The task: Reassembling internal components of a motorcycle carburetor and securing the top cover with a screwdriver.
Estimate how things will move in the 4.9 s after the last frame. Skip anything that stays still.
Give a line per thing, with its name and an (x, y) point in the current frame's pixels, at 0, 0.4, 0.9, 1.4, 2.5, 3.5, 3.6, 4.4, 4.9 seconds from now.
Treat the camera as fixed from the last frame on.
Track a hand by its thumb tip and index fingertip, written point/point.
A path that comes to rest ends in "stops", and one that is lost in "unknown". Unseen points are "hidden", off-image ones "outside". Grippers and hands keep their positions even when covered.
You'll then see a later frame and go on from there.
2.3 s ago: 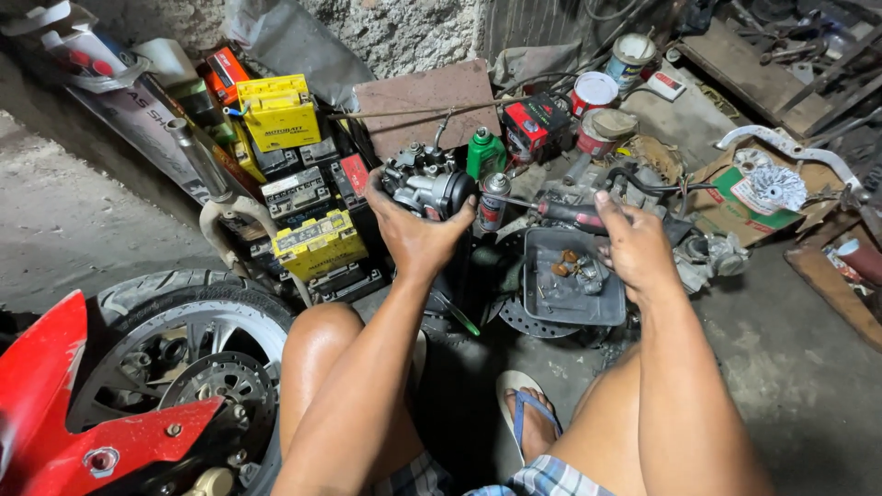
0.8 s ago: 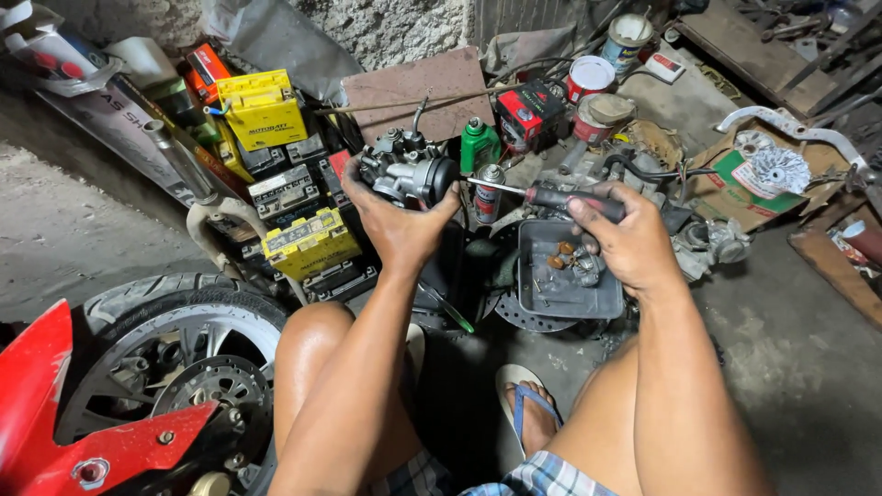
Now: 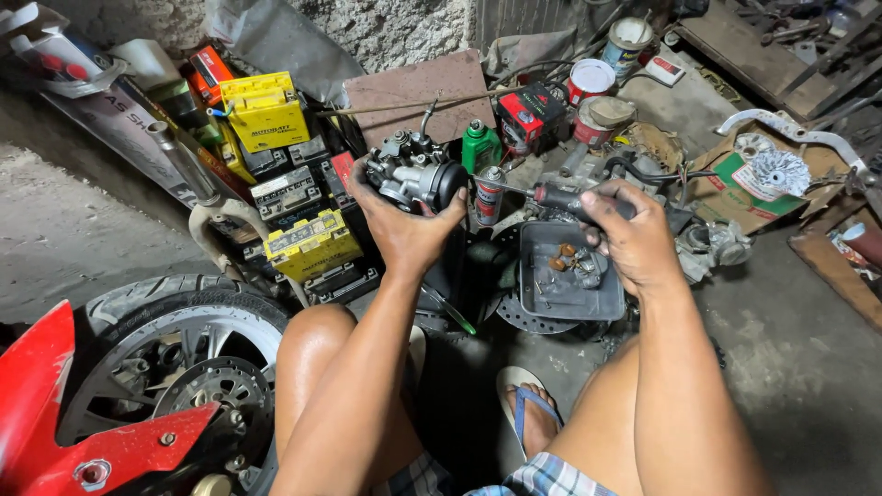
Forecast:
right hand: (584, 198)/(588, 201) (596, 179)/(588, 196) (584, 191)/(583, 192) (573, 205)/(586, 186) (583, 192)/(582, 196) (598, 180)/(589, 196) (585, 196)/(586, 198) (581, 194)/(589, 184) (569, 201)/(584, 186)

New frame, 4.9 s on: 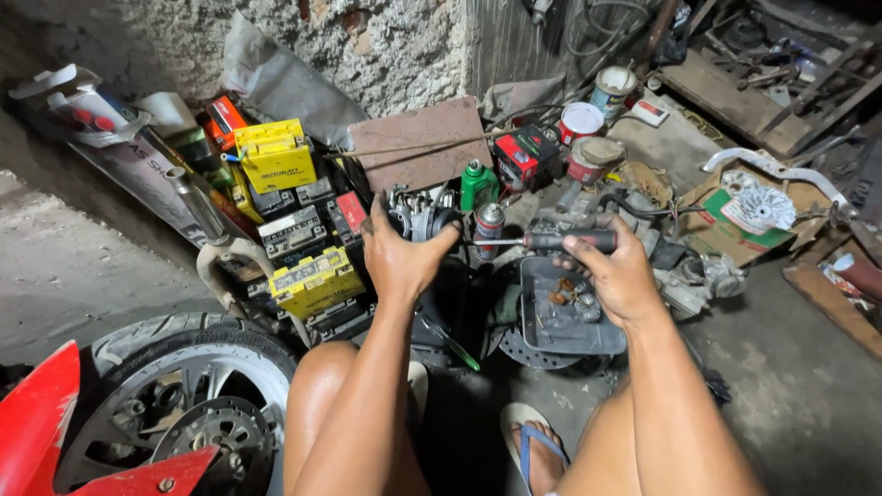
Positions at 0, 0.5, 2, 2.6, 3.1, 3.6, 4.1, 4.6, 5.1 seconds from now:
silver carburetor with black cover: (420, 216) (418, 215) (409, 210) stops
left hand: (456, 232)/(380, 198) (449, 229)/(372, 199) (447, 224)/(360, 196) (443, 216)/(353, 184) (449, 214)/(358, 184) (448, 211)/(359, 183) (445, 212)/(357, 184) stops
right hand: (566, 238)/(580, 224) (574, 228)/(580, 230) (563, 246)/(575, 232) (567, 235)/(565, 239) stops

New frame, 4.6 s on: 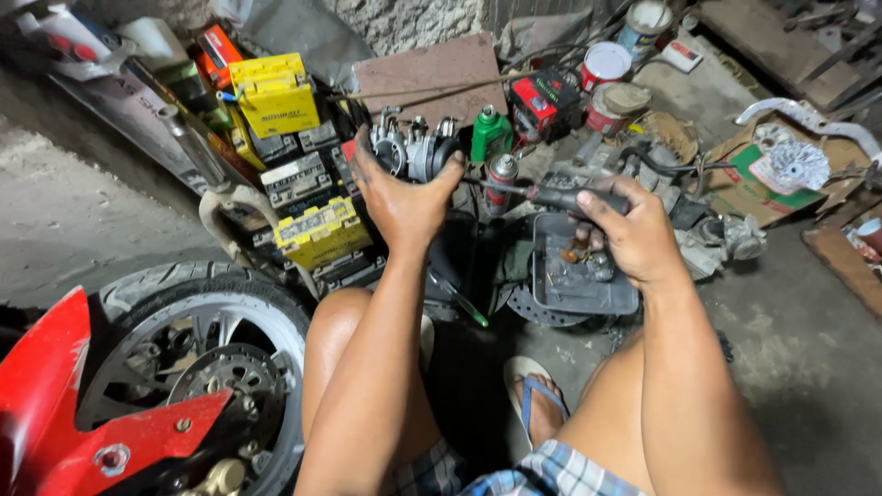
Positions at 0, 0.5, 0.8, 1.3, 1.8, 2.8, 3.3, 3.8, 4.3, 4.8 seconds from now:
left hand: (458, 161)/(361, 126) (456, 158)/(358, 125) (460, 160)/(363, 126) (460, 160)/(360, 127) (460, 160)/(360, 127) (456, 176)/(364, 145) (450, 178)/(355, 148) stops
right hand: (581, 196)/(584, 193) (596, 187)/(590, 194) (582, 197)/(587, 193) (599, 182)/(592, 191) (602, 177)/(588, 197) (576, 205)/(581, 197) (575, 202)/(571, 212) (590, 190)/(574, 211) (567, 210)/(571, 200) (568, 203)/(569, 201)

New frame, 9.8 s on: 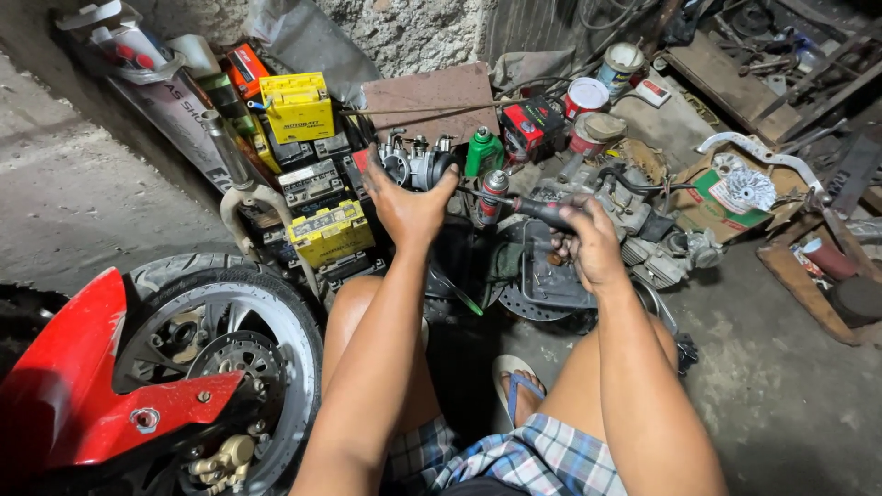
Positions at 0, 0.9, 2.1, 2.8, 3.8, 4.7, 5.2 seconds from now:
silver carburetor with black cover: (418, 165) (417, 165) (418, 164) (429, 170) (464, 163) (490, 183) (509, 191)
screwdriver with black and red handle: (528, 207) (528, 207) (527, 208) (556, 189) (549, 163) (529, 180) (545, 187)
left hand: (452, 178)/(372, 152) (453, 177)/(373, 149) (453, 177)/(372, 148) (442, 164)/(399, 167) (466, 137)/(458, 165) (519, 176)/(468, 173) (484, 148)/(493, 174)
right hand: (562, 204)/(562, 204) (567, 201)/(563, 209) (564, 198)/(554, 211) (593, 199)/(582, 195) (537, 206)/(552, 170) (485, 201)/(505, 181) (495, 204)/(519, 185)

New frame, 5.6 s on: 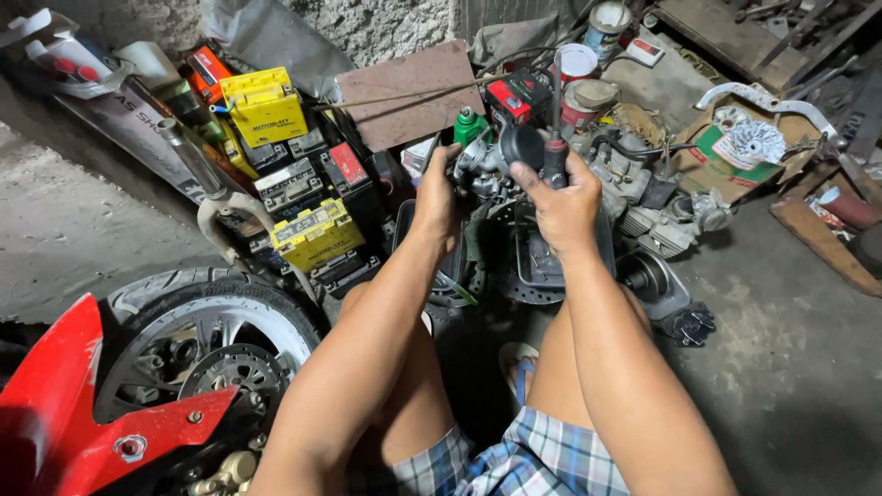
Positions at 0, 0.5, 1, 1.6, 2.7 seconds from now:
silver carburetor with black cover: (496, 163) (496, 157) (507, 148) (497, 156) (483, 162)
screwdriver with black and red handle: (555, 146) (559, 142) (577, 140) (557, 150) (565, 165)
left hand: (464, 137)/(473, 154) (464, 148)/(462, 133) (447, 132)/(450, 127) (424, 121)/(463, 136) (513, 186)/(452, 159)
right hand: (509, 161)/(537, 135) (513, 151)/(536, 152) (535, 145)/(549, 151) (554, 149)/(538, 157) (547, 166)/(545, 170)

